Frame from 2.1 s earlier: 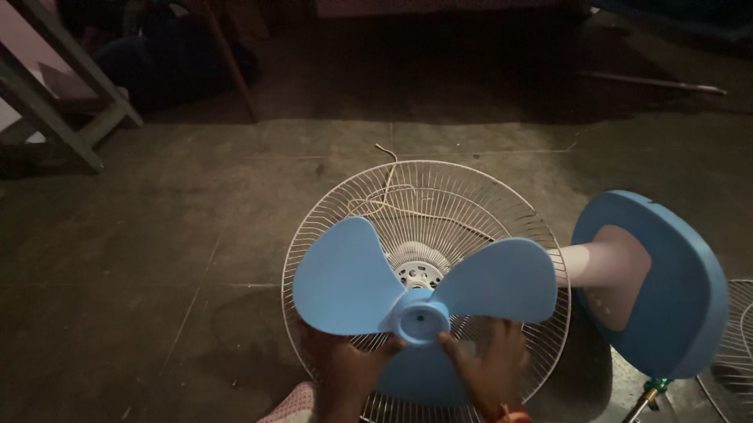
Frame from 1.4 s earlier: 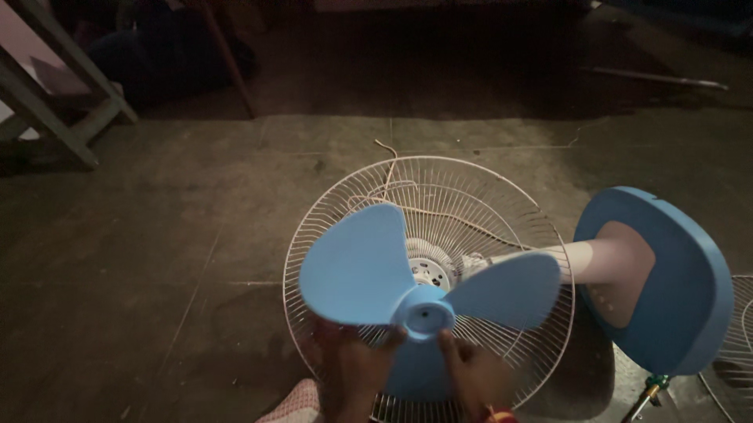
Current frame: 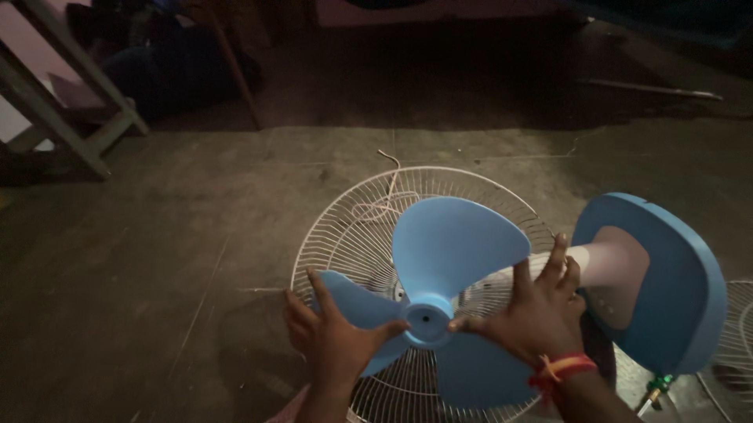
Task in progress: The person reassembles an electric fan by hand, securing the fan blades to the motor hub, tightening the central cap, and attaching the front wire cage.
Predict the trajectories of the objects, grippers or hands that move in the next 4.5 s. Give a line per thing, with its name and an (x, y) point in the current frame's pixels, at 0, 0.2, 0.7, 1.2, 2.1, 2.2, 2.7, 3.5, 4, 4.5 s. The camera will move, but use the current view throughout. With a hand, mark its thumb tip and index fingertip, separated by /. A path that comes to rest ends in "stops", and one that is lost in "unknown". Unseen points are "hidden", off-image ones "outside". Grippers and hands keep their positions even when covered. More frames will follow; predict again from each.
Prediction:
left hand: (402, 322)/(302, 269) (403, 323)/(305, 267) (404, 325)/(306, 268) (404, 315)/(305, 270) (381, 299)/(299, 275) (382, 298)/(300, 272) (563, 405)/(536, 352) outside outside (525, 415)/(529, 408)
right hand: (451, 328)/(509, 231) (448, 328)/(511, 236) (448, 324)/(519, 247) (453, 310)/(526, 271) (502, 301)/(546, 270) (558, 286)/(587, 266) outside outside outside outside

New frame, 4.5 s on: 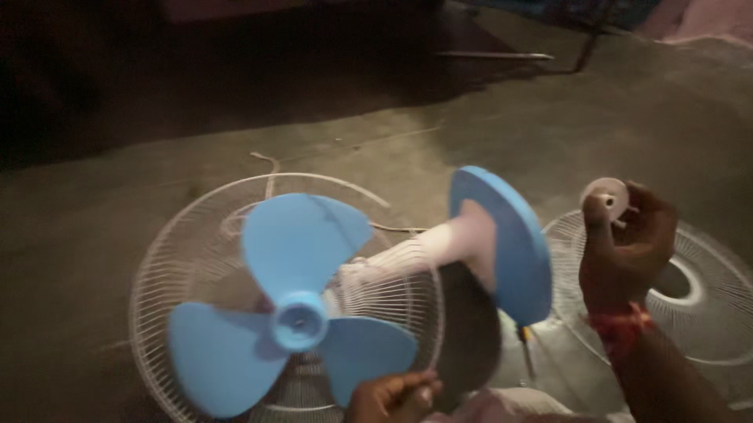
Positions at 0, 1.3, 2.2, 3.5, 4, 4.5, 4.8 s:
blue three-blade fan propeller: (299, 322) (299, 322) (299, 322) (299, 322) (306, 310) (309, 311) (314, 305)
white plastic blade cap: (605, 201) (302, 338) (307, 328) (299, 328) (301, 322) stops
left hand: (424, 395)/(430, 386) (294, 362)/(287, 332) (298, 368)/(292, 329) (296, 369)/(284, 326) (285, 364)/(269, 322) (285, 363)/(268, 328) (278, 368)/(261, 333)
right hand: (592, 206)/(621, 196) (309, 358)/(315, 329) (315, 344)/(320, 327) (303, 357)/(303, 325) (305, 343)/(287, 327) (308, 350)/(312, 334) (316, 343)/(286, 329)

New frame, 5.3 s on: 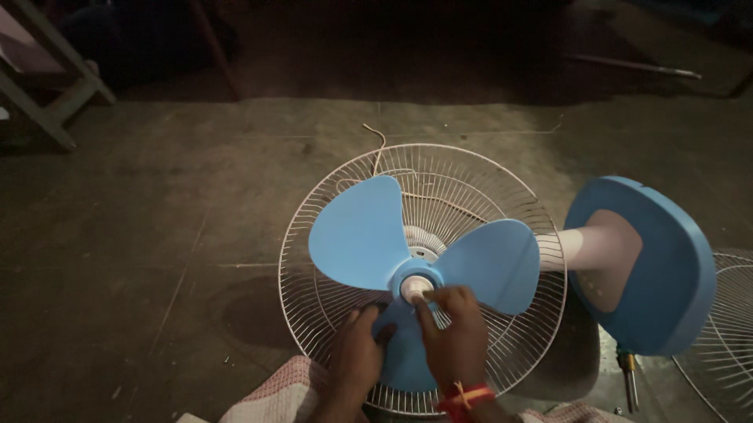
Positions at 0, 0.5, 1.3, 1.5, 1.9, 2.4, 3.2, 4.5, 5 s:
left hand: (387, 330)/(378, 318) (379, 319)/(379, 302) (395, 331)/(388, 311) (397, 330)/(389, 309) (391, 326)/(385, 306) (398, 328)/(389, 314) (396, 330)/(389, 312) (391, 333)/(387, 319) (390, 335)/(386, 320)
right hand: (416, 302)/(424, 287) (419, 305)/(414, 293) (428, 316)/(414, 300) (422, 308)/(414, 295) (424, 294)/(432, 317) (412, 303)/(408, 293) (424, 301)/(432, 284) (409, 322)/(411, 311) (397, 327)/(397, 327)

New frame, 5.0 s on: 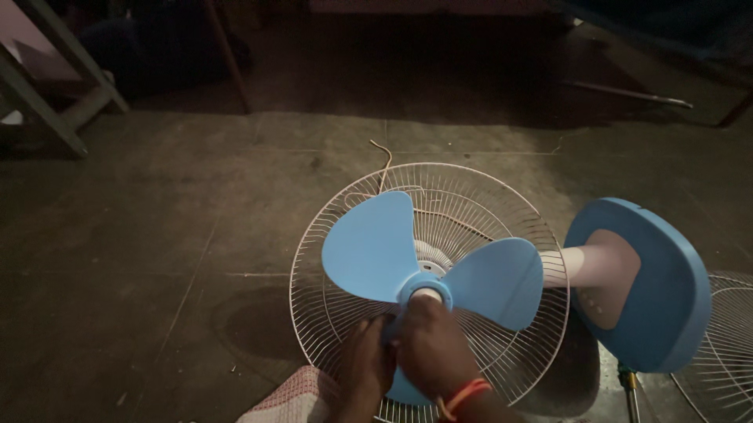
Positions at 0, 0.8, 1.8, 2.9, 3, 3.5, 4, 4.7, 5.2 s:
left hand: (391, 342)/(388, 326) (396, 340)/(388, 332) (335, 292)/(290, 281) (423, 324)/(415, 308) (421, 319)/(410, 312) (422, 326)/(413, 328) (460, 397)/(436, 409) (396, 404)/(414, 402) (407, 313)/(394, 297)
right hand: (400, 332)/(400, 332) (422, 320)/(438, 310) (558, 289)/(558, 289) (435, 326)/(441, 313) (439, 319)/(448, 314) (453, 308)/(457, 288) (430, 275)/(410, 261) (342, 336)/(350, 302) (443, 326)/(464, 293)

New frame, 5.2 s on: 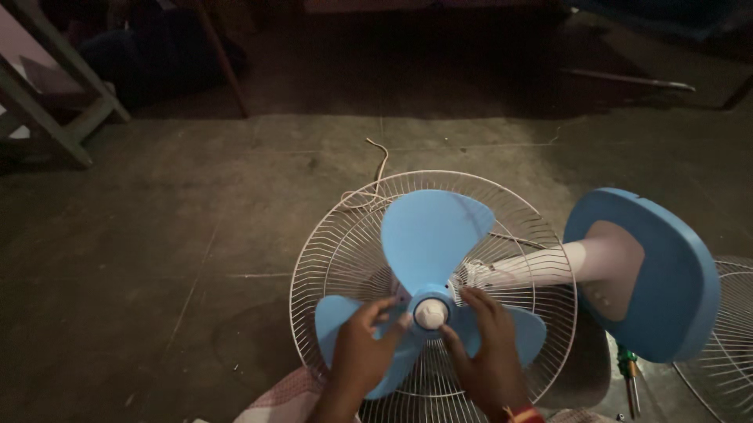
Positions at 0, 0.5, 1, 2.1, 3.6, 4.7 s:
left hand: (407, 318)/(394, 302) (422, 342)/(401, 323) (390, 360)/(378, 383) (340, 285)/(320, 308) (419, 324)/(409, 305) (407, 321)/(409, 297)
right hand: (444, 330)/(464, 296) (429, 278)/(451, 258) (376, 382)/(379, 378) (551, 282)/(534, 278) (437, 336)/(440, 303) (422, 347)/(421, 319)

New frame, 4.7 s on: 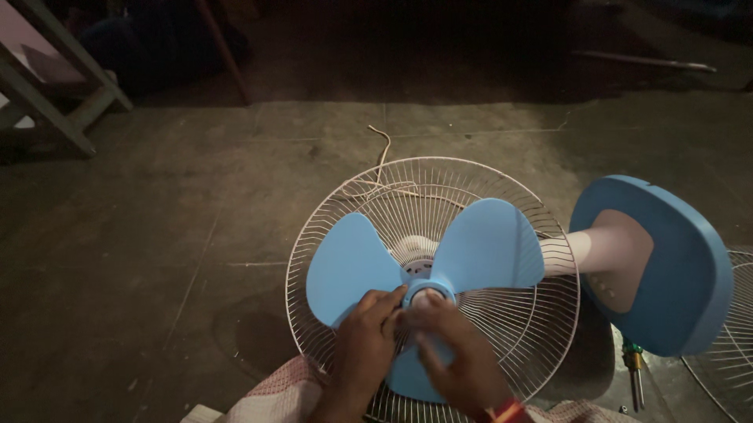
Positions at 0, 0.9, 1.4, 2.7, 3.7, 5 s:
right hand: (416, 339)/(415, 311) (409, 339)/(417, 305) (403, 348)/(408, 312) (433, 315)/(441, 298) (426, 329)/(436, 296) (421, 331)/(435, 294)

